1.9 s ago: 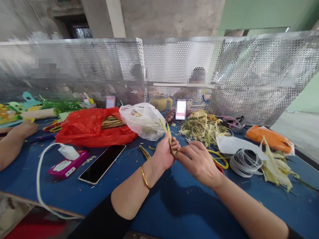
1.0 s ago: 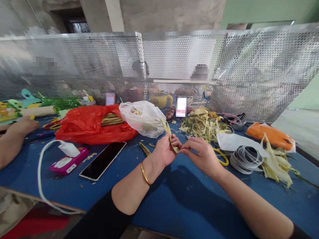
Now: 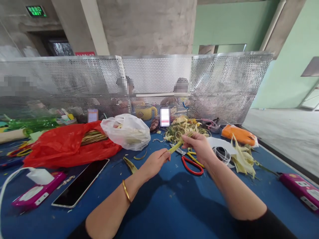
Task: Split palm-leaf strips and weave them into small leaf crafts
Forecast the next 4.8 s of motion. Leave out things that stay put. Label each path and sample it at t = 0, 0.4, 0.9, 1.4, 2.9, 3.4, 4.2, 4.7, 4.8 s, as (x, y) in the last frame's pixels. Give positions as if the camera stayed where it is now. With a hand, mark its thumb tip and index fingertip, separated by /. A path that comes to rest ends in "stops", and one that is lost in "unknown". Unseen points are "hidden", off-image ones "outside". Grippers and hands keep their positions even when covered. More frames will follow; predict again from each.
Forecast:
pale green folded leaf strip: (178, 145) (173, 147) (137, 151) (133, 138) hidden hidden hidden hidden hidden
tapered yellow-green leaf strip: (131, 165) (131, 165) (131, 165) (131, 165) (136, 164) (154, 169) (148, 173) (145, 181) (143, 177)
black spool of white thread: (222, 156) (222, 156) (222, 156) (222, 156) (222, 156) (229, 156) (188, 139) (145, 134) (152, 127)
left hand: (171, 152)/(169, 161) (174, 147)/(174, 157) (149, 149)/(150, 155) (133, 141)/(134, 144) (150, 150)/(150, 156) (168, 155)/(167, 162) (162, 154)/(162, 157) (164, 151)/(164, 156) (162, 151)/(160, 155)
right hand: (181, 136)/(184, 138) (171, 144)/(174, 149) (174, 147)/(174, 149) (188, 159)/(191, 160) (249, 149)/(249, 153) (223, 151)/(230, 150) (193, 136)/(189, 131) (152, 131)/(152, 132) (158, 126)/(158, 126)

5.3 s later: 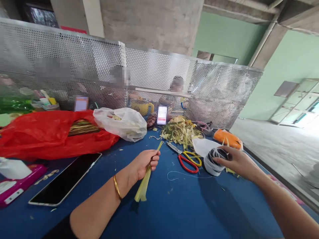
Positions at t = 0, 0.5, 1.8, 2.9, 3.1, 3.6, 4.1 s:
tapered yellow-green leaf strip: (149, 173) (148, 174) (150, 180) (147, 172) (147, 171) (146, 170) (146, 168)
scissors with red and yellow handles: (185, 158) (185, 158) (185, 158) (198, 182) (209, 197) (198, 207) (190, 183)
left hand: (160, 150)/(159, 154) (161, 154)/(161, 157) (166, 161)/(164, 164) (158, 154)/(157, 157) (157, 153)/(157, 156) stops
right hand: (213, 157)/(214, 152) (199, 169)/(196, 164) (161, 216)/(158, 212) (201, 195)/(196, 173) (207, 212)/(200, 186) (209, 188)/(193, 207) (181, 180)/(183, 190)

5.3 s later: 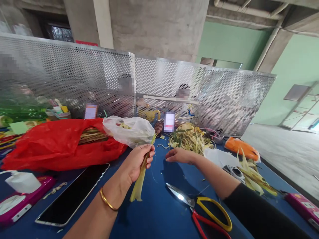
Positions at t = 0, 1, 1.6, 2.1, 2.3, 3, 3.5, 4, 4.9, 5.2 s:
tapered yellow-green leaf strip: (143, 170) (151, 176) (175, 183) (173, 184) (172, 180) (177, 188) (171, 187) (171, 186) (173, 167) (164, 173)
length of thin white thread: (153, 170) (175, 151) (188, 171) (194, 166) (195, 168) (191, 170) (188, 168) (191, 164) (183, 168) (183, 171)
left hand: (153, 146)/(154, 150) (165, 153)/(162, 158) (189, 162)/(187, 168) (187, 164)/(185, 170) (185, 161)/(184, 166) (193, 170)/(192, 176) (187, 167)/(187, 170) (187, 168)/(186, 174) (180, 162)/(181, 170) (181, 166)/(181, 172)
right hand: (169, 154)/(169, 151) (185, 153)/(182, 153) (186, 170)/(186, 174) (203, 153)/(200, 157) (200, 153)/(197, 159) (189, 164)/(192, 173) (192, 166)/(193, 172) (194, 162)/(195, 166) (191, 175)/(188, 181) (188, 179)/(190, 189)

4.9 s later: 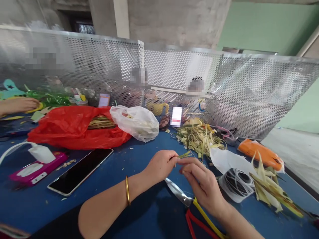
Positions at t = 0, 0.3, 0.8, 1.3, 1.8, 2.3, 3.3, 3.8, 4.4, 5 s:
tapered yellow-green leaf strip: (170, 161) (160, 167) (171, 160) (156, 163) (162, 162) (172, 169) (173, 168) (159, 167) (161, 177) (166, 188)
length of thin white thread: (179, 164) (179, 168) (186, 160) (185, 168) (181, 159) (187, 169) (187, 168) (180, 163) (182, 163) (184, 163)
left hand: (178, 158)/(179, 166) (179, 162)/(178, 169) (183, 156)/(182, 164) (181, 168)/(179, 173) (178, 155)/(179, 159) (186, 171)/(185, 176) (187, 169)/(186, 173) (176, 161)/(178, 165) (183, 158)/(179, 161) (185, 165)/(183, 167)
right hand: (187, 173)/(183, 179) (183, 177)/(183, 188) (193, 157)/(195, 162) (190, 164)/(191, 175) (189, 160)/(190, 164) (192, 159)/(194, 164) (189, 161)/(191, 165) (184, 170)/(182, 178) (184, 168)/(185, 176) (188, 160)/(187, 169)

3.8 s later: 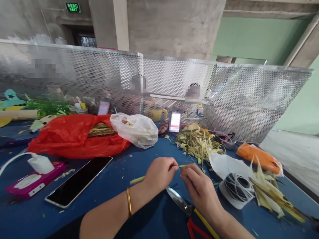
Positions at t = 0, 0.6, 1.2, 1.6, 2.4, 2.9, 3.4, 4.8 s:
tapered yellow-green leaf strip: (159, 174) (162, 184) (166, 195) (169, 191) (171, 193) (171, 194) (169, 198) (167, 202)
left hand: (176, 167)/(178, 171) (182, 163)/(178, 167) (185, 171)/(183, 173) (179, 165)/(181, 166) (179, 166)/(182, 168) (180, 167)/(183, 169) (181, 171)/(179, 166) (180, 166)/(179, 169)
right hand: (184, 175)/(182, 184) (184, 174)/(185, 182) (188, 166)/(187, 175) (183, 171)/(179, 173) (182, 172)/(186, 180) (179, 176)/(182, 185) (185, 172)/(188, 180) (184, 170)/(182, 176)

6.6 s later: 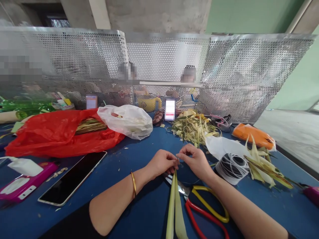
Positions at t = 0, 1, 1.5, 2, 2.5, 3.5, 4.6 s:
tapered yellow-green leaf strip: (175, 199) (172, 200) (172, 199) (171, 199) (170, 201) (169, 203) (160, 193)
left hand: (180, 162)/(178, 167) (182, 165)/(179, 170) (184, 166)/(181, 168) (182, 162)/(179, 166) (180, 163)/(181, 165) (179, 162)/(178, 161) (175, 158)/(179, 160)
right hand: (178, 153)/(181, 158) (177, 155)/(179, 159) (179, 149)/(174, 148) (182, 161)/(182, 163) (182, 158)/(185, 162) (184, 154)/(183, 153) (180, 160)/(179, 156)

